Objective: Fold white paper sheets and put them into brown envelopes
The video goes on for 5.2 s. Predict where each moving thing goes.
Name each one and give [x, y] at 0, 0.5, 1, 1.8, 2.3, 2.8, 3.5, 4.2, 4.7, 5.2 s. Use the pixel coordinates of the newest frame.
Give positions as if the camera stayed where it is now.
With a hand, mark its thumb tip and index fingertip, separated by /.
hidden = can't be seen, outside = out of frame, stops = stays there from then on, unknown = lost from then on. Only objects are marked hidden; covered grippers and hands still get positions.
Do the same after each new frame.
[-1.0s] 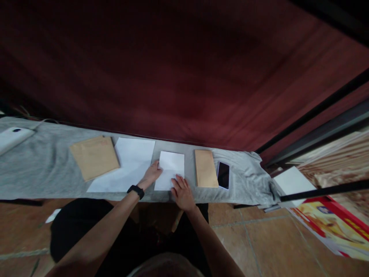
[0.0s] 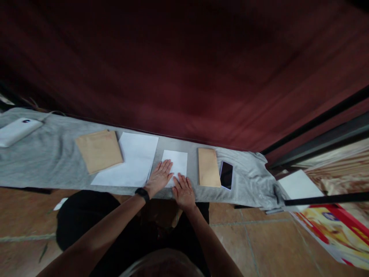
left hand: [171, 175]/[173, 165] [165, 188]/[171, 178] [159, 186]/[170, 180] [160, 183]/[162, 181] [162, 171]/[161, 174] [163, 162]/[161, 163] stops
right hand: [174, 189]/[173, 178] [174, 190]/[173, 179] [177, 189]/[174, 180] [184, 186]/[179, 183] [185, 175]/[184, 176] [185, 167]/[186, 167] [186, 167]/[185, 168] [186, 170]/[185, 170] [186, 170]/[186, 168] [174, 169]/[176, 161]

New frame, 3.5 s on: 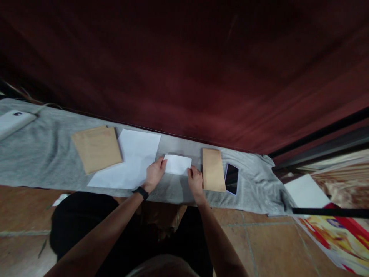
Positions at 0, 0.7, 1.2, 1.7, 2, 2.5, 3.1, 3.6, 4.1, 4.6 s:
left hand: [166, 162]/[164, 161] [165, 165]/[164, 166] [166, 164]/[164, 164] [166, 164]/[165, 163] [166, 165]/[164, 163] [176, 169]/[178, 162] [175, 171]/[174, 160] [171, 171]/[176, 161] [175, 171]/[174, 160] [173, 173]/[169, 161]
right hand: [189, 170]/[188, 169] [190, 172]/[189, 172] [190, 173]/[189, 170] [177, 171]/[180, 162] [176, 173]/[179, 164] [178, 174]/[181, 164] [182, 176]/[188, 167] [172, 168]/[176, 160] [181, 172]/[186, 163] [184, 175]/[190, 166]

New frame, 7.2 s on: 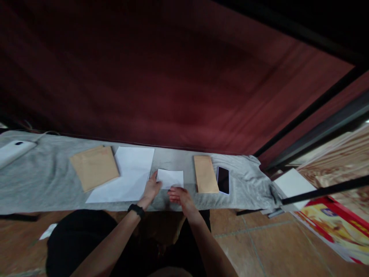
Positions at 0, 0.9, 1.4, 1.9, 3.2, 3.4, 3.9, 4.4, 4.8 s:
left hand: [161, 182]/[160, 171] [178, 185]/[178, 175] [172, 184]/[171, 173] [171, 184]/[171, 173] [169, 191]/[168, 179] [167, 195]/[164, 181] [167, 197]/[167, 185] [167, 197]/[166, 183] [170, 193]/[168, 181]
right hand: [175, 186]/[171, 188] [175, 186]/[175, 175] [178, 184]/[181, 174] [178, 184]/[180, 174] [178, 185]/[181, 175] [178, 184]/[181, 174] [173, 185]/[175, 175] [175, 185]/[178, 175] [178, 186]/[182, 175]

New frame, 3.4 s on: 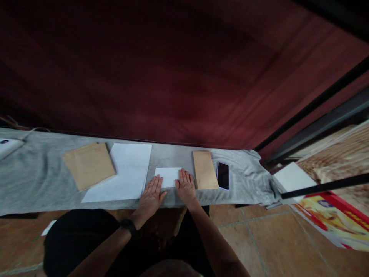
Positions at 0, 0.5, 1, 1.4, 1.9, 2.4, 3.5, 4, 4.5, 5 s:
left hand: [166, 192]/[162, 179] [166, 194]/[165, 182] [166, 194]/[164, 181] [169, 191]/[167, 178] [177, 180]/[178, 170] [181, 175]/[179, 165] [177, 178]/[180, 169] [174, 198]/[179, 186] [173, 201]/[176, 186] [165, 205]/[165, 189]
right hand: [177, 181]/[180, 171] [172, 182]/[173, 172] [174, 182]/[177, 171] [177, 183]/[181, 172] [177, 186]/[179, 175] [177, 195]/[179, 183] [178, 197]/[179, 186] [179, 192]/[178, 184] [177, 180]/[178, 171] [178, 176]/[178, 167]

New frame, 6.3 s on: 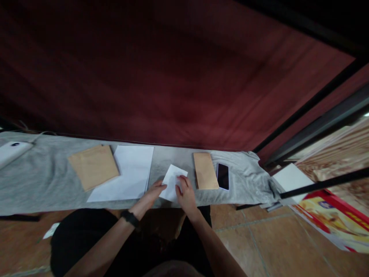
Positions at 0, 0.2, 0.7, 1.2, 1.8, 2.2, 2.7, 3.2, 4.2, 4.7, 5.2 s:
left hand: [169, 185]/[170, 184] [169, 186]/[169, 186] [165, 173]/[169, 168] [176, 190]/[176, 179] [168, 190]/[167, 178] [168, 188]/[167, 177] [173, 184]/[171, 173] [170, 185]/[169, 174] [170, 185]/[165, 175] [162, 188]/[160, 179] [166, 185]/[165, 182]
right hand: [178, 187]/[177, 177] [185, 181]/[185, 171] [186, 181]/[186, 172] [183, 181]/[184, 174] [175, 187]/[178, 177] [180, 187]/[183, 177] [181, 187]/[183, 177] [173, 183]/[173, 175] [179, 184]/[183, 174] stops

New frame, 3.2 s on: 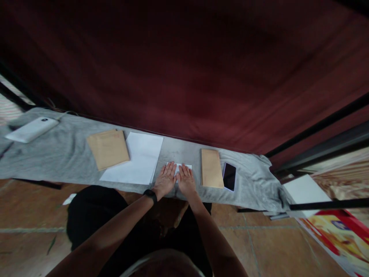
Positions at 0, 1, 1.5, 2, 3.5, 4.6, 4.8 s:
folded white paper sheet: [178, 173] [180, 173] [178, 173] [178, 172] [186, 179] [179, 182] [180, 186]
left hand: [175, 176]/[176, 166] [175, 177]/[172, 166] [168, 178]/[167, 169] [172, 175]/[171, 173] [185, 181]/[185, 171] [171, 174]/[170, 174] [174, 176]/[172, 177]
right hand: [179, 175]/[179, 167] [184, 177]/[189, 168] [183, 177]/[189, 167] [183, 176]/[189, 167] [192, 178]/[190, 175] unknown

